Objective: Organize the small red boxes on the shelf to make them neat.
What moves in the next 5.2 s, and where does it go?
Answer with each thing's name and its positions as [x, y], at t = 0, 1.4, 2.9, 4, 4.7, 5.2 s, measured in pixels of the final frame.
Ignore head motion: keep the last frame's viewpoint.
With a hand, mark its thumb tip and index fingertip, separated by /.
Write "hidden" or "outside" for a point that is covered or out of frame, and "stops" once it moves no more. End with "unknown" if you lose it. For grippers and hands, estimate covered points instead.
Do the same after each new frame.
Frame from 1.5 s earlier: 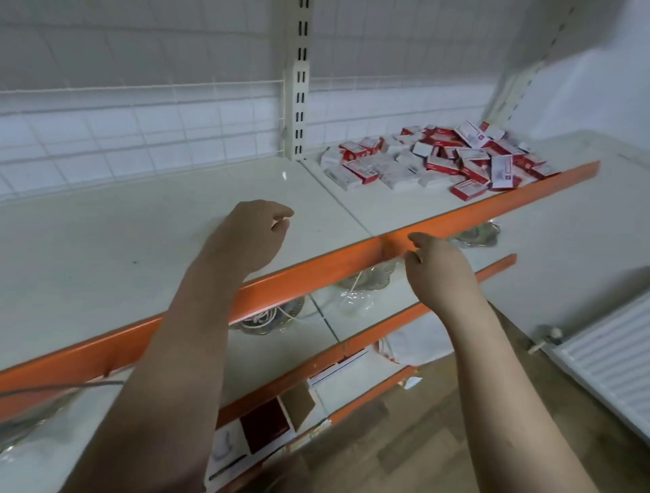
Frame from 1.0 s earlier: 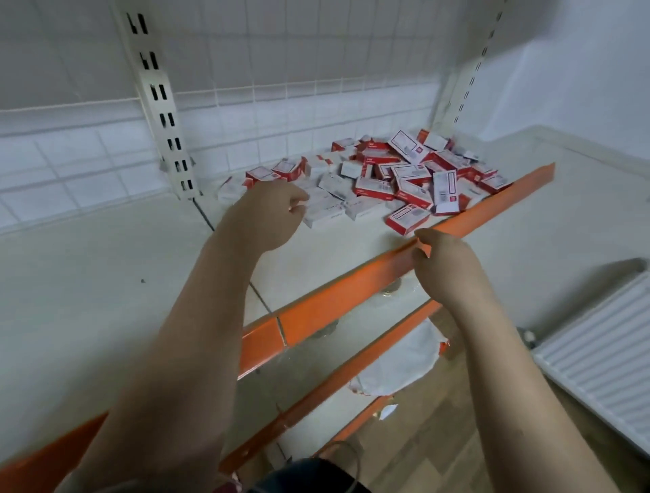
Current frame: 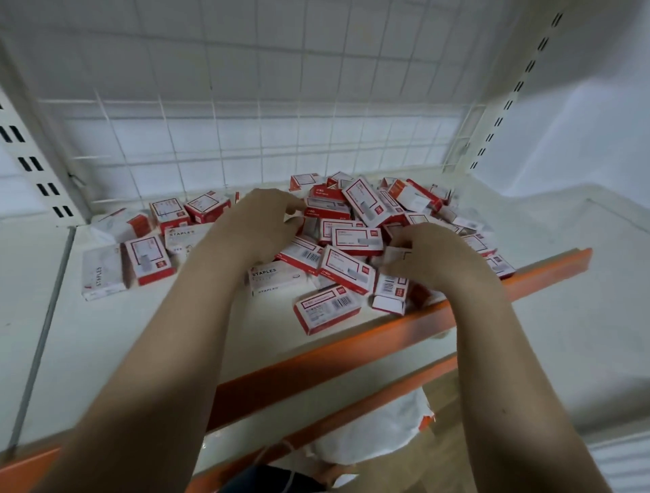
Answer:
small red and white staple box: [392, 285] [368, 232] [341, 239] [342, 241] [336, 240] [329, 250]
left hand: [304, 212]/[312, 197] [343, 232]/[345, 227] [310, 232]/[317, 223] [290, 222]/[298, 214] [288, 227]/[298, 207] [303, 242]/[308, 223]
right hand: [376, 262]/[385, 248] [376, 217]/[374, 207] [328, 250]/[338, 213] [318, 260]/[330, 214] [311, 256]/[324, 214] [300, 266]/[313, 222]

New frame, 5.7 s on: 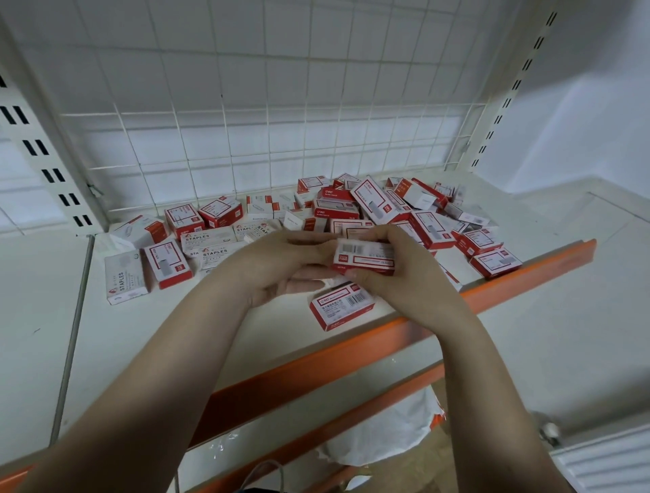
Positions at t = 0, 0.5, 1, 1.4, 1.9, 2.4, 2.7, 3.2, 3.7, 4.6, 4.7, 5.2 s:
small red and white staple box: [365, 256] [446, 233] [440, 215] [316, 261] outside hidden hidden hidden hidden hidden hidden hidden
small red and white staple box: [375, 199] [379, 205] [368, 184] [187, 258] hidden hidden hidden hidden hidden hidden hidden hidden
left hand: [343, 250]/[346, 243] [349, 200]/[390, 177] [366, 198]/[354, 165] [200, 271]/[170, 238] unknown
right hand: [346, 270]/[356, 237] [448, 220]/[434, 237] [440, 210]/[433, 196] [315, 271]/[314, 235] outside unknown

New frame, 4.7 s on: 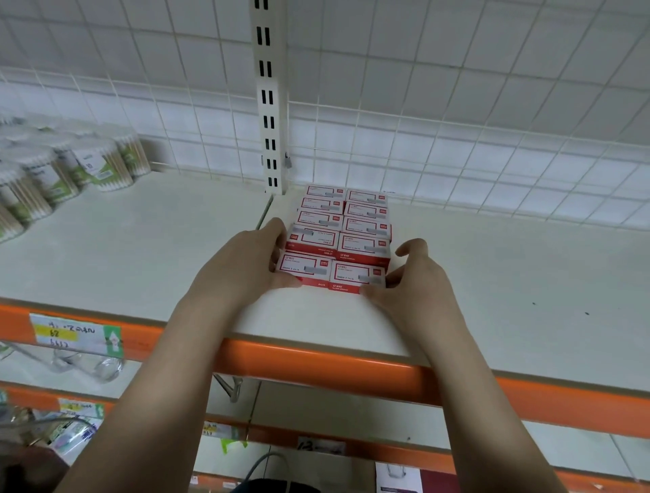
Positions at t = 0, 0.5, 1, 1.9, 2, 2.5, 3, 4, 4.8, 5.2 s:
small red and white staple box: outside outside outside outside outside outside outside outside [637, 422] [399, 364]
small red and white staple box: outside outside outside outside outside outside outside outside outside [546, 313]
left hand: [306, 280]/[285, 248] [302, 230]/[293, 236] [490, 261]/[490, 265] outside outside outside outside outside outside/[618, 372] [445, 373]/[373, 331]
right hand: [362, 277]/[394, 250] [403, 273]/[415, 258] outside outside outside outside outside outside outside [561, 342]/[555, 307]

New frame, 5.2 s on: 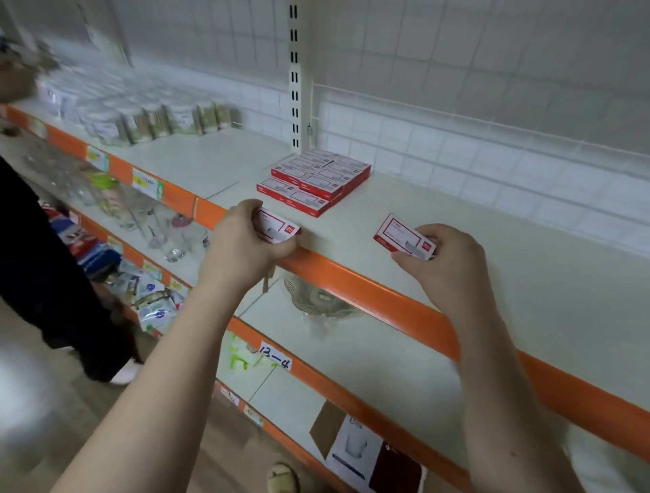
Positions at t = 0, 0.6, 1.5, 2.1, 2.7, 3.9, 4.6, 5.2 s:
small red and white staple box: [275, 226] [270, 177] [271, 181] stops
small red and white staple box: [405, 239] [347, 185] [306, 192] [308, 193] [313, 195] stops
left hand: [296, 235]/[264, 198] [289, 184]/[265, 151] [267, 186]/[272, 177] [268, 190]/[278, 183] [260, 163]/[275, 170] outside outside outside
right hand: [394, 250]/[409, 233] [339, 193]/[350, 183] [306, 198]/[322, 178] [311, 202]/[326, 187] [322, 204]/[343, 196] outside outside outside

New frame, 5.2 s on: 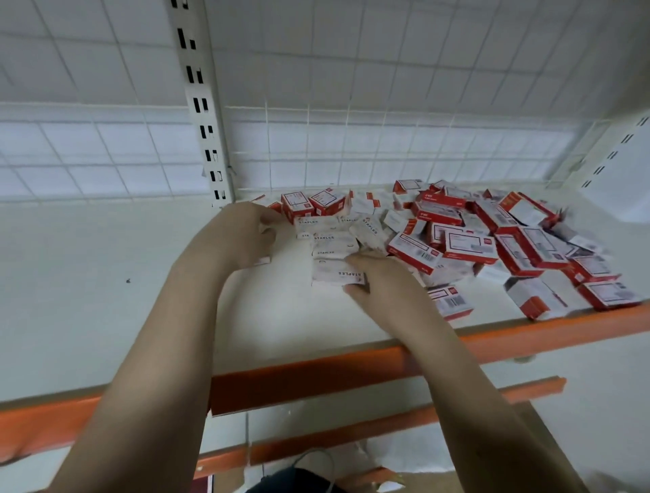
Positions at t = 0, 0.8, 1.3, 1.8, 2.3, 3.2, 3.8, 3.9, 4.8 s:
small white staple box: [334, 244] [339, 248] [253, 254] outside outside outside outside outside outside
small white staple box: [338, 270] [418, 247] [361, 259] [80, 306] outside outside outside outside outside
left hand: [270, 224]/[287, 214] [339, 257]/[319, 233] [250, 269]/[234, 245] outside outside outside outside outside outside
right hand: [343, 280]/[340, 248] [413, 261]/[419, 236] [357, 276]/[362, 243] [68, 327]/[83, 282] outside outside outside outside outside

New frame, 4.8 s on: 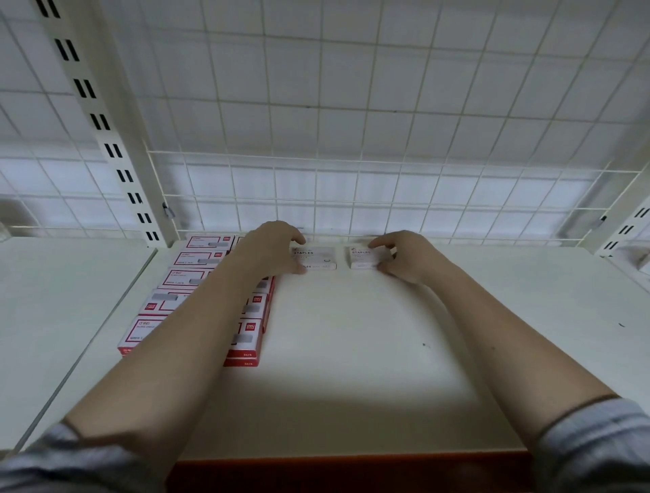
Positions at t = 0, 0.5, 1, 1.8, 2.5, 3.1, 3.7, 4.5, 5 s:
small white staple box: [369, 257] [353, 254] stops
small white staple box: outside outside outside outside outside outside outside outside [457, 373]
small white staple box: outside outside outside outside outside outside outside outside [568, 341]
left hand: [305, 267]/[304, 237] [304, 262]/[304, 236] [288, 236]/[300, 234] [470, 294]/[481, 294] outside outside outside outside [462, 396]/[433, 357]
right hand: [382, 262]/[370, 243] [369, 263]/[367, 248] [390, 263]/[390, 246] [644, 430]/[631, 406] outside outside outside outside [575, 363]/[569, 339]

